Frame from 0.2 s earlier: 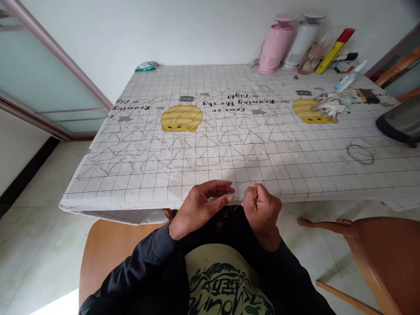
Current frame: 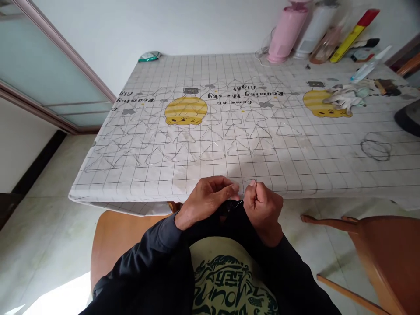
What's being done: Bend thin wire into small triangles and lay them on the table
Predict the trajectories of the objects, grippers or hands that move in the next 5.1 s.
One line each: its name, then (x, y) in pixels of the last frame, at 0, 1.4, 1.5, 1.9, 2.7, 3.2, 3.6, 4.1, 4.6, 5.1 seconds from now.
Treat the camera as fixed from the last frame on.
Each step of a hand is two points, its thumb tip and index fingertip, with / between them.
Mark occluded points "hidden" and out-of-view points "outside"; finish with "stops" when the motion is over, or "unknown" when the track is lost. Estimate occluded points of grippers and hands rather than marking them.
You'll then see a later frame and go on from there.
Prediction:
short thin wire piece: (240, 198) (250, 188) (252, 187) (303, 158) hidden hidden hidden hidden hidden hidden
thin wire strand: hidden hidden hidden hidden hidden hidden hidden (394, 140) (402, 135) (404, 139)
bunch of thin wire loops: (376, 149) (376, 149) (376, 149) (376, 149) (376, 149) (373, 148) (378, 146) (384, 143) (379, 140) (362, 137)
left hand: (240, 185)/(239, 193) (244, 187)/(246, 188) (247, 186)/(248, 188) (251, 190)/(250, 187) (238, 198)/(238, 199) unknown
right hand: (253, 182)/(252, 200) (259, 180)/(256, 190) (263, 180)/(260, 192) (305, 148)/(302, 162) (365, 152)/(362, 151) (389, 161)/(373, 163) unknown

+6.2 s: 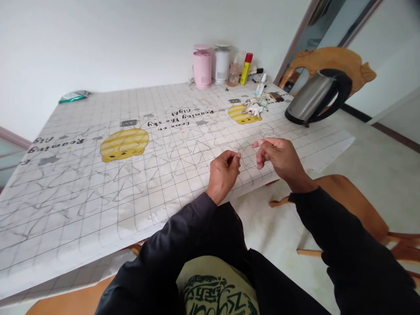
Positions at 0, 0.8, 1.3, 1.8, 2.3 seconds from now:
thin wire strand: (247, 149) (253, 158) (225, 176) (204, 215) (190, 241)
left hand: (240, 153)/(239, 163) (237, 169)/(241, 175) (216, 180)/(223, 194) (197, 208)/(202, 216) (170, 254)/(187, 244)
right hand: (254, 140)/(254, 149) (270, 143)/(268, 150) (273, 148)/(268, 150) (207, 207)/(200, 207) (194, 227)/(190, 221)

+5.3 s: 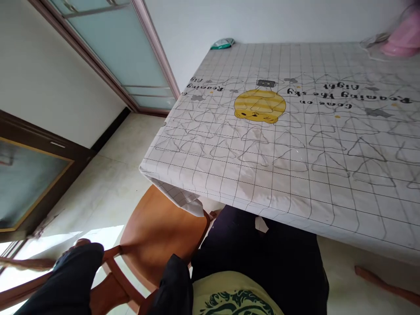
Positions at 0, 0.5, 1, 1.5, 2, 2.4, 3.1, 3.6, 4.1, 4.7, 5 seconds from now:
thin wire strand: hidden hidden hidden (319, 290) (329, 297) (321, 307) outside outside outside outside outside

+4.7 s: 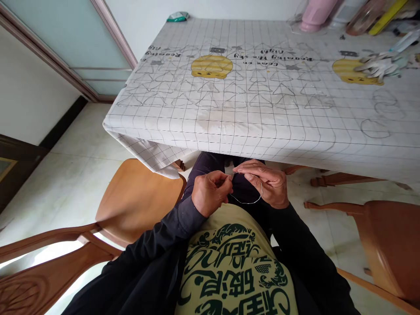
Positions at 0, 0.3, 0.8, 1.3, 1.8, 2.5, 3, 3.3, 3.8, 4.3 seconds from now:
thin wire strand: (247, 192) (246, 192) (244, 189) (239, 171) (236, 180) (239, 177) (238, 179) (235, 179) (238, 170) (237, 167)
left hand: (234, 178)/(232, 188) (235, 176)/(232, 186) (233, 171)/(231, 180) (228, 164)/(227, 170) (233, 173)/(231, 179) (229, 169)/(227, 175) (230, 170)/(226, 175) (229, 170)/(225, 176) (223, 165)/(220, 171) (225, 172)/(221, 178)
right hand: (246, 177)/(238, 172) (244, 181)/(234, 175) (244, 181)/(233, 176) (248, 178)/(240, 178) (238, 178)/(226, 172) (248, 175)/(248, 154) (244, 178)/(234, 171) (244, 182)/(233, 174) (258, 167)/(259, 152) (252, 164)/(242, 176)

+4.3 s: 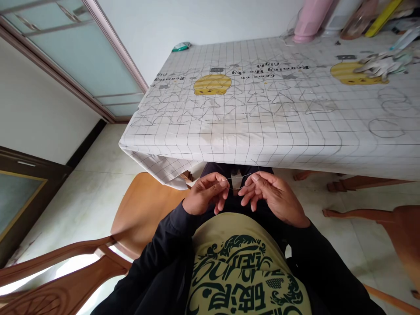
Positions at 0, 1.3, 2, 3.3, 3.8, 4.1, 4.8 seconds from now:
thin wire strand: (240, 177) (236, 172) (242, 191) (245, 178) (243, 176) stops
left hand: (228, 182)/(226, 188) (223, 181)/(224, 186) (235, 178)/(242, 178) (227, 175)/(230, 163) (237, 191)/(238, 187) (234, 190)/(235, 192) (234, 189)/(235, 186)
right hand: (254, 173)/(247, 185) (246, 172)/(242, 183) (245, 185)/(250, 194) (256, 172)/(258, 183) (253, 172)/(253, 179) (254, 178)/(255, 184) (255, 183)/(255, 189)

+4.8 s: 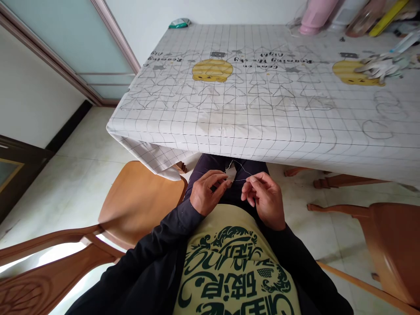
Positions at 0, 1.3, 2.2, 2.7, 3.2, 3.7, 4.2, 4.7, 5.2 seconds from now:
thin wire strand: (238, 172) (235, 173) (225, 158) (203, 157) (161, 141) (124, 114) (128, 112) hidden hidden
left hand: (229, 182)/(230, 179) (226, 175)/(225, 179) (210, 158)/(212, 157) (194, 153)/(195, 160) (155, 132)/(160, 138) (122, 113)/(117, 114) (115, 124)/(117, 124) (209, 171)/(207, 170) (217, 182)/(216, 179)
right hand: (250, 177)/(250, 183) (248, 179)/(246, 185) (243, 155)/(243, 164) (215, 155)/(218, 163) (207, 158)/(208, 166) (214, 177)/(217, 184) (232, 181)/(233, 188) (368, 168)/(360, 173) (370, 152)/(361, 141)

